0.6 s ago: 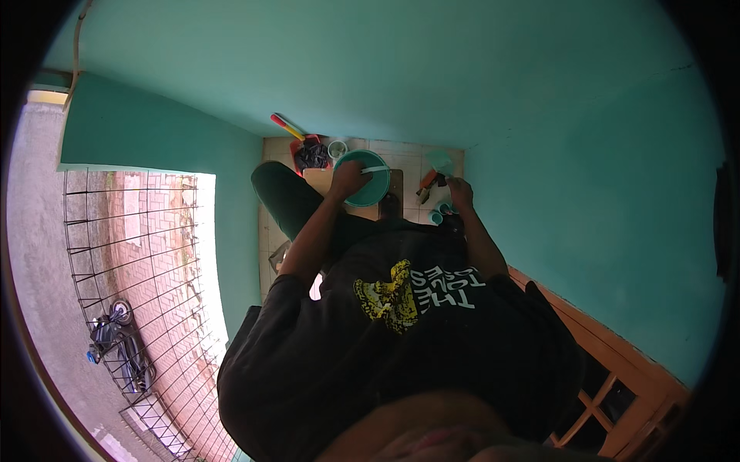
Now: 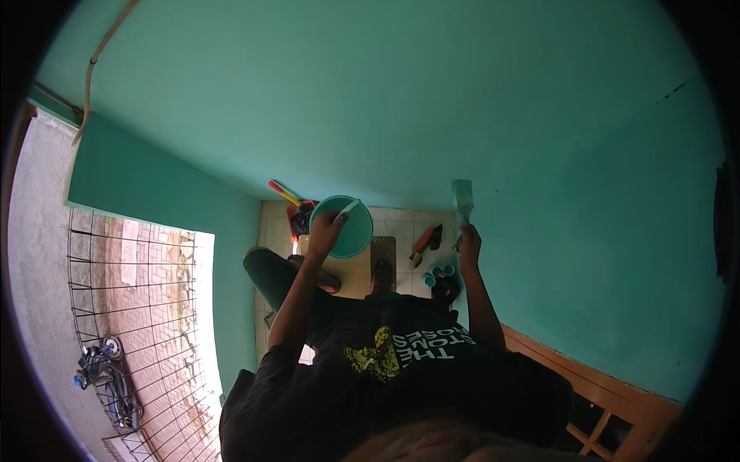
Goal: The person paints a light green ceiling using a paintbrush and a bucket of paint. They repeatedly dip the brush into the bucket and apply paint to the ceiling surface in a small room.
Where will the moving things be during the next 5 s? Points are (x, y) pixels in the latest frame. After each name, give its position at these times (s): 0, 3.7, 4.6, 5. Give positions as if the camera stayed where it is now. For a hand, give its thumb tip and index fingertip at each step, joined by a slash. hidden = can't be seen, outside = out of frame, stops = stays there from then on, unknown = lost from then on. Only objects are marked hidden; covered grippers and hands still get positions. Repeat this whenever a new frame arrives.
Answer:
bucket of green paint: (342, 226) (313, 171) (287, 208) (270, 165)
paintbrush with red-tipped handle: (464, 211) hidden (690, 299) (683, 299)
left hand: (346, 214)/(342, 220) (325, 151)/(326, 163) (288, 176)/(272, 181) (249, 126)/(246, 143)

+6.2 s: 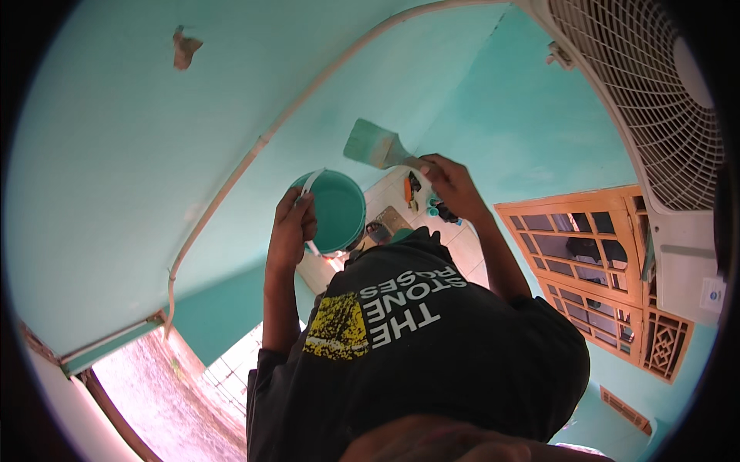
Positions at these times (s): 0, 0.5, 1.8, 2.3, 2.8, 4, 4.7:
bucket of green paint: (330, 211) (306, 208) (308, 219) (305, 217) (312, 206) (317, 227) (322, 230)
paintbrush with red-tipped handle: (393, 151) (356, 180) (323, 191) (349, 174) (364, 173) (338, 207) (360, 181)
left hand: (309, 195)/(312, 195) (298, 190)/(302, 197) (301, 193)/(307, 201) (296, 192)/(302, 199) (303, 186)/(306, 198) (302, 205)/(313, 211) (288, 209)/(308, 216)
right hand: (427, 167)/(423, 165) (365, 166)/(369, 162) (327, 200)/(330, 189) (349, 148)/(352, 151) (382, 151)/(378, 152) (330, 213)/(329, 206) (364, 178)/(365, 173)

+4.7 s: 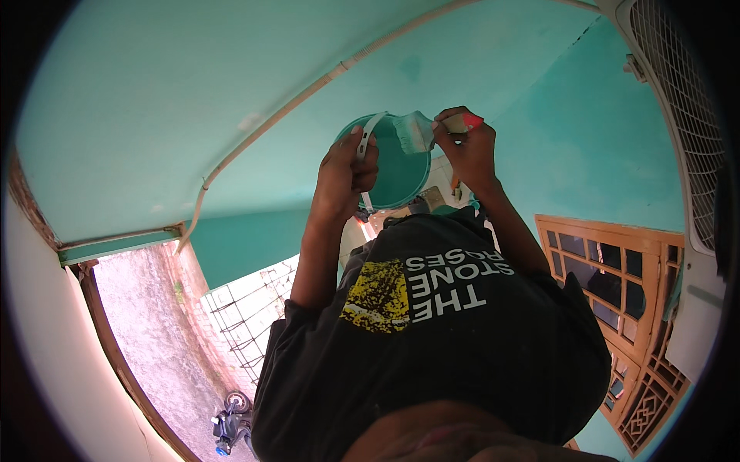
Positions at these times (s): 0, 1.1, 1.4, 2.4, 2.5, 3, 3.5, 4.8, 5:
paintbrush with red-tipped handle: (431, 128) (445, 142) (445, 144) (447, 131) (446, 130) (451, 129) (454, 130) outside outside
left hand: (355, 130)/(374, 144) (360, 128)/(362, 148) (361, 132)/(363, 150) (367, 119)/(367, 136) (368, 119)/(368, 136) (367, 120)/(367, 138) (370, 118)/(369, 135) (370, 133)/(370, 149) (368, 135)/(368, 152)
right hand: (436, 126)/(438, 122) (462, 135)/(462, 133) (462, 138)/(462, 136) (465, 125)/(465, 123) (465, 125)/(466, 123) (470, 125)/(470, 123) (471, 126)/(473, 125) outside outside

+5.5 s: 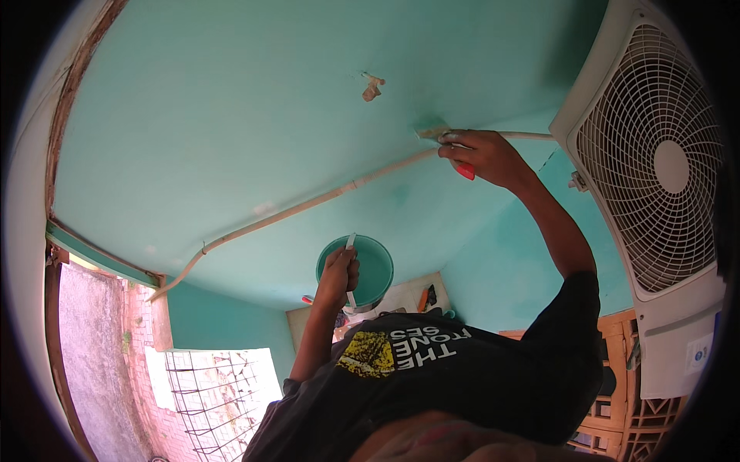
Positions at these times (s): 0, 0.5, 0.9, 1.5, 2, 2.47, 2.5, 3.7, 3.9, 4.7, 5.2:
paintbrush with red-tipped handle: (445, 141) (440, 109) (497, 12) outside outside outside outside (465, 7) outside (511, 13) (514, 9)
left hand: (351, 247)/(352, 257) (353, 252)/(354, 262) (356, 248)/(355, 258) (353, 245)/(353, 258) (355, 245)/(355, 256) (348, 244)/(347, 256) (349, 245)/(348, 256) (338, 253)/(337, 263) (342, 249)/(341, 258) (351, 242)/(348, 251) (360, 243)/(359, 252)
right hand: (458, 145)/(448, 140) (456, 122)/(445, 116) (475, 14)/outside (474, 8)/outside outside outside outside (478, 16)/(467, 7) outside (524, 29)/(518, 21) (523, 24)/(514, 15)

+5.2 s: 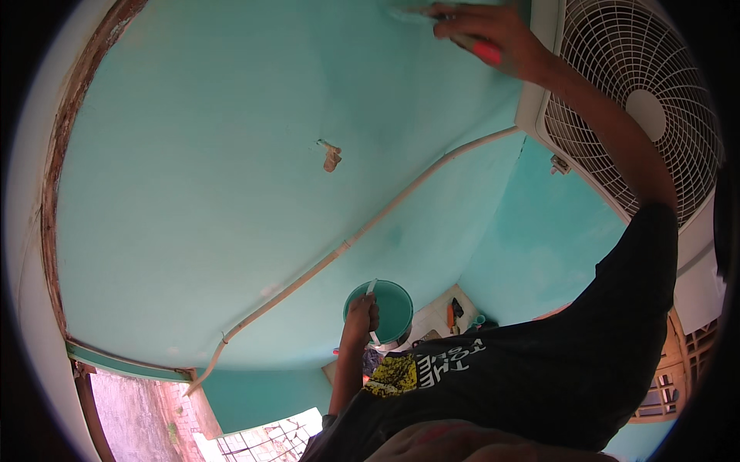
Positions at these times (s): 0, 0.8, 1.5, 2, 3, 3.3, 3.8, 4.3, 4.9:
paintbrush with red-tipped handle: (444, 22) (474, 34) (493, 42) (479, 72) (441, 142) (524, 77) (509, 96) (497, 112) (466, 114)
left hand: (371, 293)/(372, 302) (374, 291)/(375, 301) (375, 295)/(376, 304) (374, 300)/(375, 309) (361, 310)/(362, 319) (360, 307)/(360, 317) (362, 300)/(362, 309) stops
right hand: (458, 34)/(446, 28) outside (491, 47)/(482, 37) (484, 93)/(475, 80) (456, 163)/(445, 158) (486, 55)/(484, 47) (522, 43)/(523, 39) (496, 109)/(499, 107) (470, 120)/(475, 118)

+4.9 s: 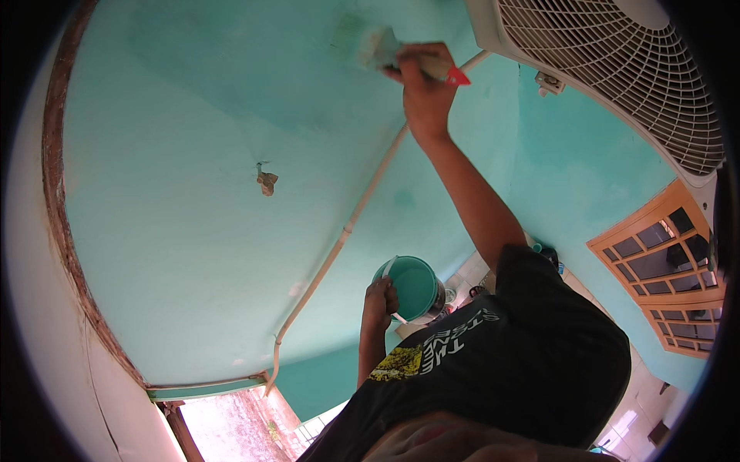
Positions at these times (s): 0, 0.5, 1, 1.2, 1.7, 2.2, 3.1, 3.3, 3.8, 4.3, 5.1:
paintbrush with red-tipped handle: (408, 59) (422, 109) (427, 118) (418, 129) (427, 128) (431, 139) (393, 152) (404, 163) (396, 163) (422, 152) (422, 271)
right hand: (414, 64)/(421, 60) (421, 102)/(426, 99) (423, 122)/(429, 117) (414, 125)/(420, 121) (426, 132)/(431, 127) (433, 138)/(435, 133) (394, 155)/(399, 150) (397, 164)/(401, 161) (395, 164)/(398, 159) (420, 156)/(424, 153) (430, 271)/(426, 263)

